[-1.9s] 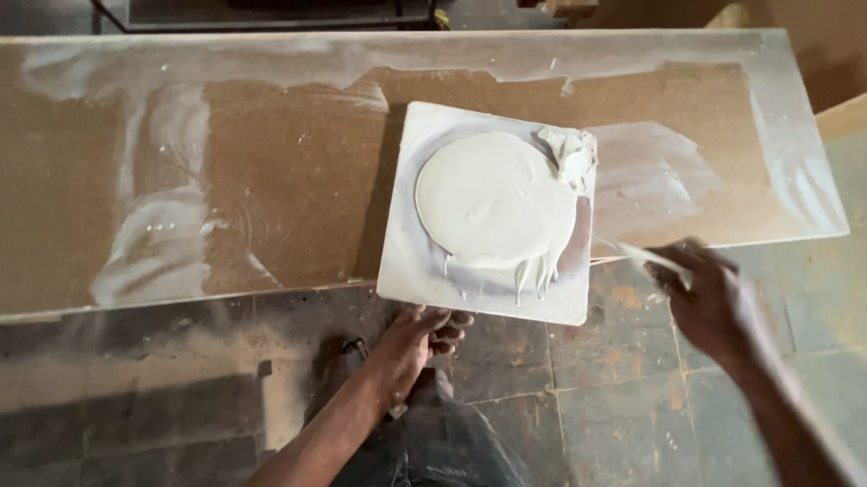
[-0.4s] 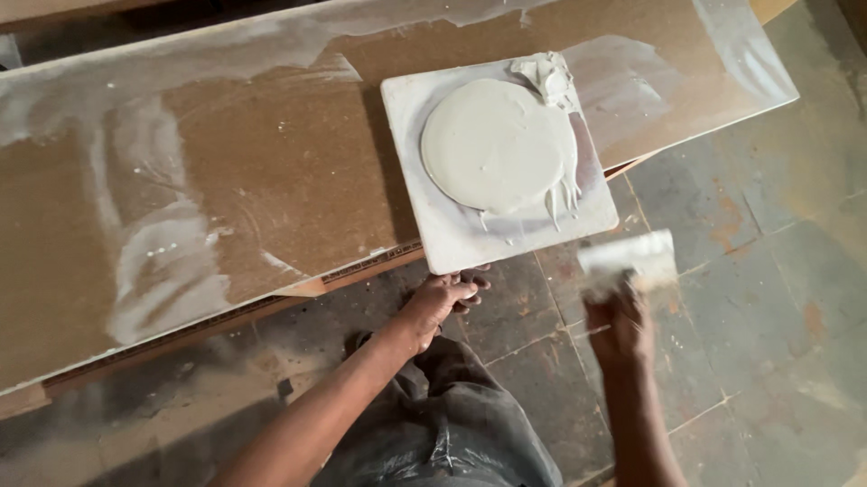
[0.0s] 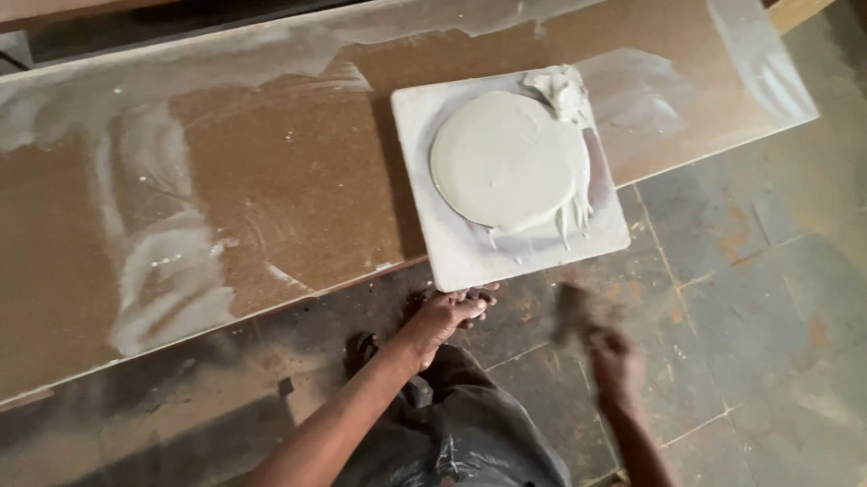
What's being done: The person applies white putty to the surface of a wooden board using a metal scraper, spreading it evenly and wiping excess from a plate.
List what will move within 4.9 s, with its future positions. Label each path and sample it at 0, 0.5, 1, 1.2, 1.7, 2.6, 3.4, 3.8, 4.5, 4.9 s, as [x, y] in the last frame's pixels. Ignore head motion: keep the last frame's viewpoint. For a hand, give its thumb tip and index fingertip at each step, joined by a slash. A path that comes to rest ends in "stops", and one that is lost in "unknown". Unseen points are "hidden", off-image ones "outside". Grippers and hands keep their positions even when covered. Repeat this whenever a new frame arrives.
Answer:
metal putty scraper: [580, 314] [559, 106] [577, 145] [592, 203] [569, 171] [517, 219] [551, 271] [534, 255] [617, 191] [563, 275]
square white putty plate: [508, 176] [500, 176] [488, 179] [486, 175] [491, 178] [487, 179] [487, 182] [493, 180] [499, 171] [503, 169]
left hand: [481, 302]/[493, 290] [456, 277]/[489, 299] [449, 273]/[482, 294] [447, 266]/[489, 291] [452, 268]/[489, 293] [447, 264]/[480, 291] [445, 270]/[482, 295] [439, 266]/[474, 292] [456, 284]/[478, 299] [466, 281]/[478, 288]
right hand: [593, 331]/[588, 332] [576, 113]/[561, 89] [587, 143]/[593, 122] [591, 209]/[593, 195] [566, 170]/[567, 162] [550, 209]/[530, 208] [579, 255]/[539, 255] [560, 243]/[520, 246] [617, 205]/[606, 185] [596, 265]/[555, 256]

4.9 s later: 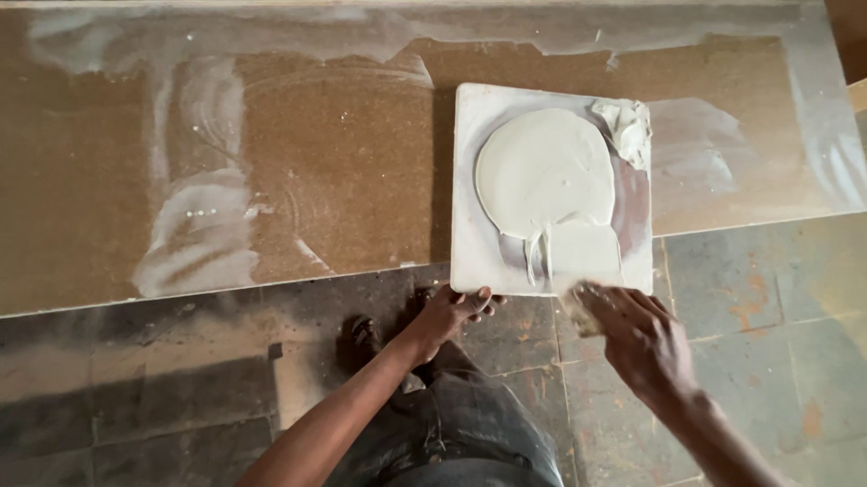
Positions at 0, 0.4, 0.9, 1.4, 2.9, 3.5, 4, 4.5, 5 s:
metal putty scraper: [587, 306] [646, 253] [544, 182] [133, 27] outside outside outside outside outside
square white putty plate: [553, 189] [551, 192] [497, 160] [497, 160] hidden hidden hidden hidden hidden
left hand: [489, 290]/[497, 300] [485, 284]/[496, 294] [412, 297]/[419, 303] outside outside outside outside outside outside
right hand: [621, 304]/[583, 285] [636, 279]/[635, 255] [547, 202]/[541, 184] [135, 31]/[129, 15] outside outside outside outside outside

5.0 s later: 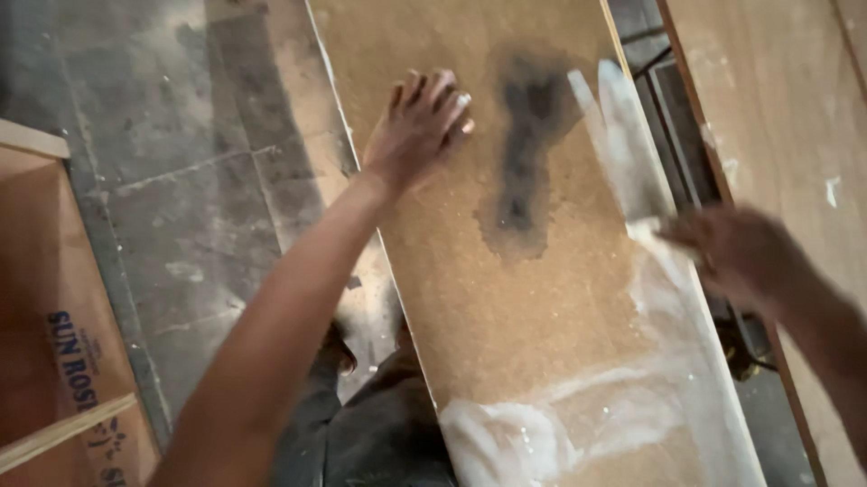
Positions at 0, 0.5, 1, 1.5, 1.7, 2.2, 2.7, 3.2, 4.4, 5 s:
metal putty scraper: [661, 238] [709, 174] [617, 99] [594, 53] [612, 109] [705, 292] [625, 15] [631, 93] [630, 12] outside
left hand: [466, 125]/[460, 96] [461, 121]/[451, 92] [454, 116]/[444, 88] [456, 118]/[450, 92] [457, 118]/[448, 92] [453, 113]/[442, 85] [450, 118]/[442, 91] [443, 119]/[433, 92] [434, 118]/[426, 94] [439, 116]/[429, 87]
right hand: [705, 263]/[657, 227] [732, 197]/[704, 169] [638, 130]/[619, 96] [618, 48]/[598, 41] [650, 112]/[616, 106] [705, 296]/[683, 283] [645, 45]/[629, 24] [663, 125]/[650, 102] [636, 4]/outside outside

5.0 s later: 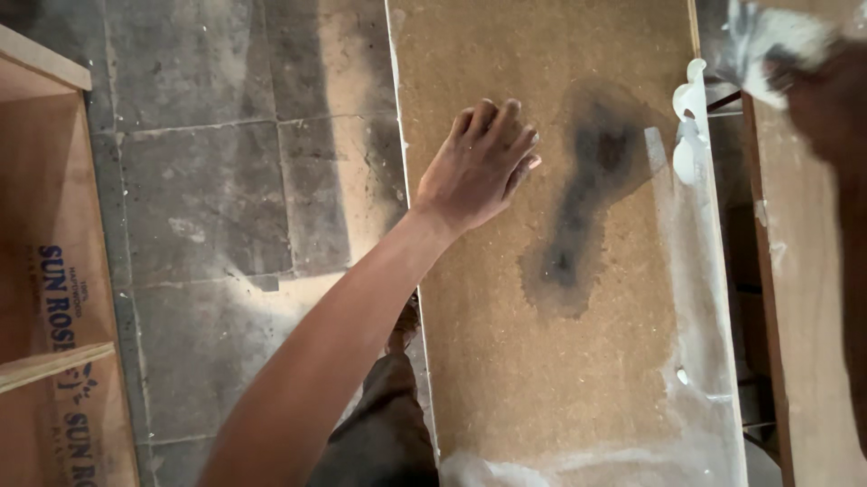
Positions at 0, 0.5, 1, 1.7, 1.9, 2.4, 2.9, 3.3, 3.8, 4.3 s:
metal putty scraper: [772, 47] [773, 102] [691, 133] [752, 109] [713, 124] [776, 148] [696, 205] [738, 79] [717, 189] [706, 233]
right hand: [736, 74]/[738, 62] [769, 126]/[746, 113] [743, 147]/[706, 121] [754, 126]/[750, 116] [737, 133]/[715, 115] [771, 176]/[747, 143] [734, 222]/[694, 192] [759, 94]/[740, 75] [749, 198]/[711, 171] [738, 247]/[701, 213]

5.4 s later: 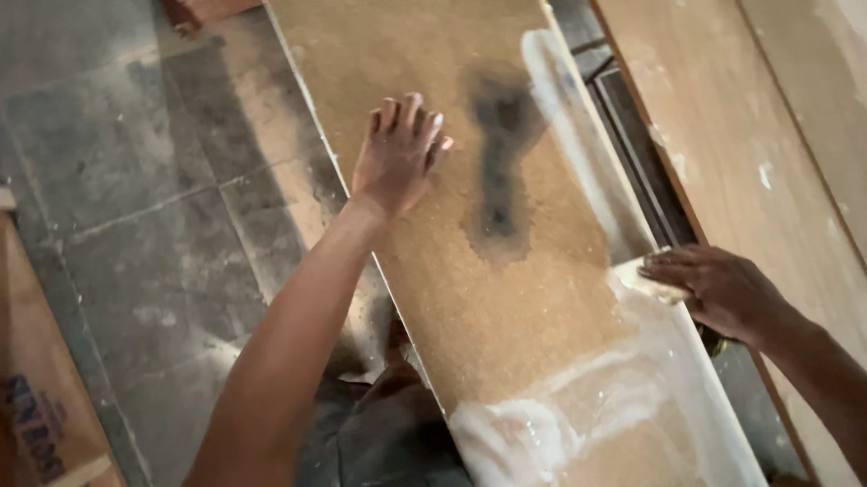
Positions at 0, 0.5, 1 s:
metal putty scraper: [650, 277] [723, 343] [678, 334]
left hand: [446, 142]/[433, 118] [463, 144]/[453, 116] [499, 102]/[509, 88]
right hand: [692, 295]/[640, 264] [702, 361]/[701, 340] [649, 351]/[661, 335]

